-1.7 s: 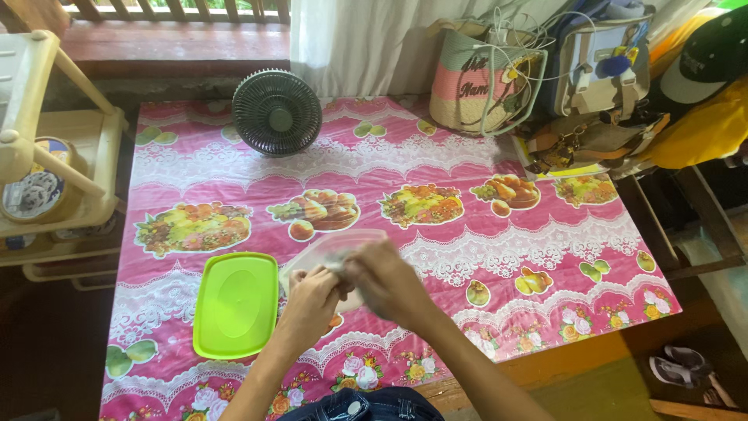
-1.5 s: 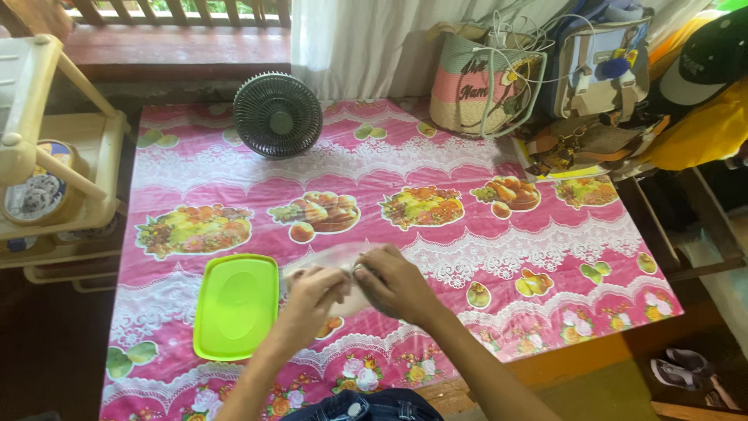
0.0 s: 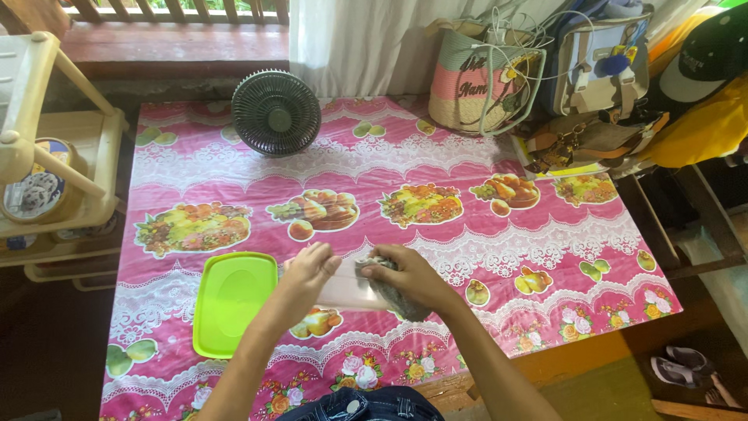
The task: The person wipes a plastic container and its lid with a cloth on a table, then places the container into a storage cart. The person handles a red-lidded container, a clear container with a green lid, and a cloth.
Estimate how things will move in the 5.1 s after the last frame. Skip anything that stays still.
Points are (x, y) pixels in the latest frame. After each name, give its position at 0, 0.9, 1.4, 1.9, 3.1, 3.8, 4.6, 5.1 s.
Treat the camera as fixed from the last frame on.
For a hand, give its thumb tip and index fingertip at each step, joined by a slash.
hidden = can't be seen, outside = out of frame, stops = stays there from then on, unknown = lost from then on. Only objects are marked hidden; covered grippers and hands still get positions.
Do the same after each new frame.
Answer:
clear plastic container: (342, 284) (337, 283) (336, 286) (341, 262) (363, 330) hidden (355, 342) (351, 345)
gray cloth: (392, 291) (384, 293) (410, 296) (354, 284) (356, 244) (382, 306) (340, 246) (343, 247)
left hand: (333, 260)/(327, 259) (333, 269)/(334, 269) (294, 251)/(296, 265) (323, 260)/(279, 239) (336, 288)/(350, 259) (302, 275)/(304, 240) (333, 286)/(342, 261) (328, 285)/(340, 265)
right hand: (367, 273)/(368, 268) (360, 279)/(364, 271) (383, 282)/(384, 277) (345, 292)/(357, 282) (354, 248)/(362, 244) (372, 269)/(385, 269) (346, 265)/(349, 251) (350, 258)/(349, 242)

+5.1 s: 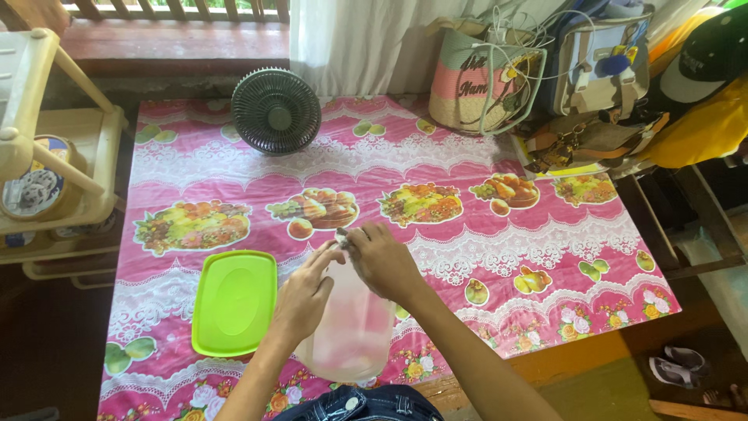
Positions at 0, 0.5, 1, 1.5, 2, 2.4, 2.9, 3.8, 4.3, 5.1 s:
clear plastic container: (346, 318) (320, 274) (313, 239) (306, 318) stops
green plastic lid: (235, 303) (235, 303) (235, 303) (238, 294) (232, 283) (313, 260) (361, 273) (366, 280) (365, 269) (342, 258)
gray cloth: (344, 241) (418, 296) (413, 285) (412, 282) (409, 282) (322, 251) (365, 233) (369, 217) (343, 252) (334, 284)
left hand: (328, 279)/(340, 259) (304, 287)/(309, 260) (309, 282)/(314, 256) (208, 306)/(195, 291) (186, 299)/(183, 294) (269, 277)/(275, 267) (328, 283)/(329, 265) (330, 282)/(333, 261) (326, 276)/(331, 256) (297, 266)/(311, 257)
right hand: (350, 252)/(349, 236) (416, 263)/(422, 266) (407, 292)/(414, 275) (400, 303)/(409, 277) (410, 290)/(409, 263) (342, 286)/(324, 261) (367, 263)/(363, 232) (361, 246)/(359, 222) (349, 290)/(335, 268) (348, 316)/(337, 296)

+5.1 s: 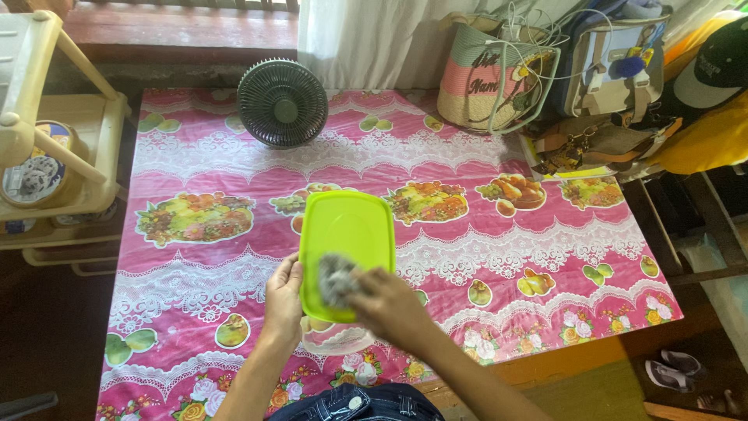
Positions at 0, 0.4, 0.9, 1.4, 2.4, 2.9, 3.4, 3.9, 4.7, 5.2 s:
green plastic lid: (347, 254) (379, 271) (358, 262) (335, 243) (370, 269) (338, 232) (334, 277) (383, 276) (357, 261) (332, 255)
gray cloth: (338, 281) (364, 228) (402, 226) (340, 283) (349, 244) (339, 267) (405, 255) (343, 242) (332, 277) (372, 257)
left hand: (299, 263)/(312, 253) (336, 268)/(345, 257) (318, 262)/(327, 250) (289, 258)/(298, 246) (327, 272)/(334, 261) (310, 245)/(298, 237) (264, 258)/(286, 257) (331, 262)/(338, 248) (300, 259)/(309, 251) (269, 259)/(278, 249)
right hand: (352, 314)/(341, 293) (359, 264)/(355, 239) (398, 246)/(399, 229) (350, 318)/(343, 299) (343, 276)/(339, 259) (353, 296)/(342, 274) (394, 250)/(393, 236) (336, 270)/(338, 253) (344, 314)/(334, 294) (378, 287)/(373, 273)

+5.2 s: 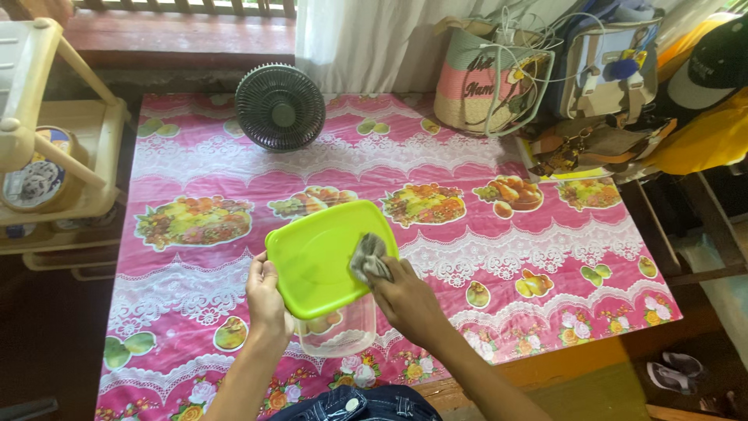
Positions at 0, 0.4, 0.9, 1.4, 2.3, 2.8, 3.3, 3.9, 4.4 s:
green plastic lid: (331, 257) (348, 271) (355, 274) (353, 276) (363, 262) (341, 248) (342, 250) (353, 286) (352, 283)
gray cloth: (370, 260) (396, 230) (381, 221) (391, 231) (352, 244) (377, 254) (398, 242) (388, 253) (376, 237)
left hand: (268, 261)/(277, 251) (294, 261)/(307, 250) (321, 260)/(329, 249) (311, 260)/(324, 250) (314, 260)/(321, 250) (279, 261)/(285, 251) (283, 265)/(288, 254) (312, 260)/(322, 249) (319, 262)/(327, 252)
right hand: (376, 290)/(371, 275) (390, 246)/(386, 219) (372, 231)/(370, 217) (385, 236)/(384, 216) (347, 269)/(347, 244) (374, 284)/(367, 267) (394, 269)/(391, 253) (384, 247)/(382, 238) (370, 247)/(370, 228)

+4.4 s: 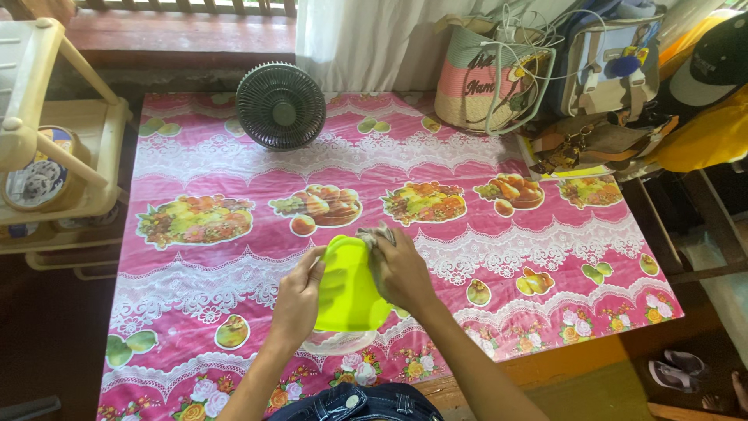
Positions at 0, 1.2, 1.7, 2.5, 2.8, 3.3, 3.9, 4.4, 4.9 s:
clear plastic container: (339, 337) (339, 337) (339, 337) (339, 337) (339, 337) (339, 337) (339, 337) (339, 337) (328, 295)
green plastic lid: (352, 284) (304, 289) (340, 286) (330, 299) (332, 297) (330, 290) (329, 289) (327, 303) (328, 296)
gray cloth: (376, 239) (395, 337) (394, 330) (380, 329) (389, 304) (376, 275) (372, 281) (382, 299) (385, 356)
left hand: (319, 263)/(327, 253) (277, 326)/(258, 304) (311, 330)/(304, 314) (300, 336)/(291, 325) (302, 309)/(287, 298) (306, 248)/(302, 245) (301, 251)/(302, 244) (297, 268)/(291, 262) (302, 340)/(293, 342)
right hand: (370, 249)/(371, 230) (391, 307)/(383, 311) (374, 300)/(380, 296) (363, 302)/(368, 303) (368, 278)/(375, 288) (358, 243)/(361, 248) (353, 247)/(360, 251) (361, 269)/(370, 280) (363, 326)/(363, 325)

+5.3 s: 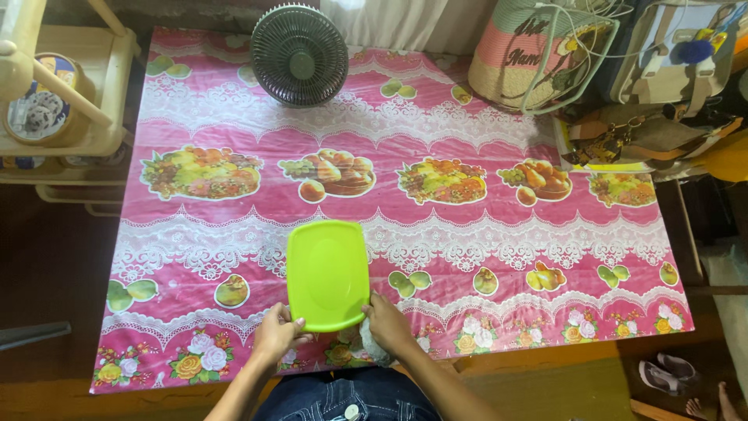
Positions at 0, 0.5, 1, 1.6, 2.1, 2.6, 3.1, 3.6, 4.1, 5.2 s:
clear plastic container: (328, 282) (325, 282) (308, 297) (163, 366) (24, 363) outside (39, 269) (110, 241) (123, 239) (112, 221)
green plastic lid: (327, 275) (323, 277) (304, 295) (130, 377) outside outside (5, 260) (89, 237) (105, 236) (94, 216)
gray cloth: (372, 338) (385, 325) (372, 346) (227, 408) (52, 411) (20, 341) (58, 308) (132, 268) (173, 233) hidden
left hand: (302, 317)/(291, 320) (305, 306)/(280, 290) (266, 296)/(262, 296) (63, 386)/(63, 367) outside outside outside (51, 242)/(67, 238) (71, 242)/(82, 238) (61, 223)/(74, 216)
right hand: (365, 306)/(367, 302) (366, 293)/(374, 289) (343, 310)/(347, 306) (168, 373)/(191, 351) outside/(29, 355) outside/(20, 284) (31, 260)/(69, 267) (105, 234)/(132, 239) (170, 212)/(179, 207) (178, 196)/(179, 183)

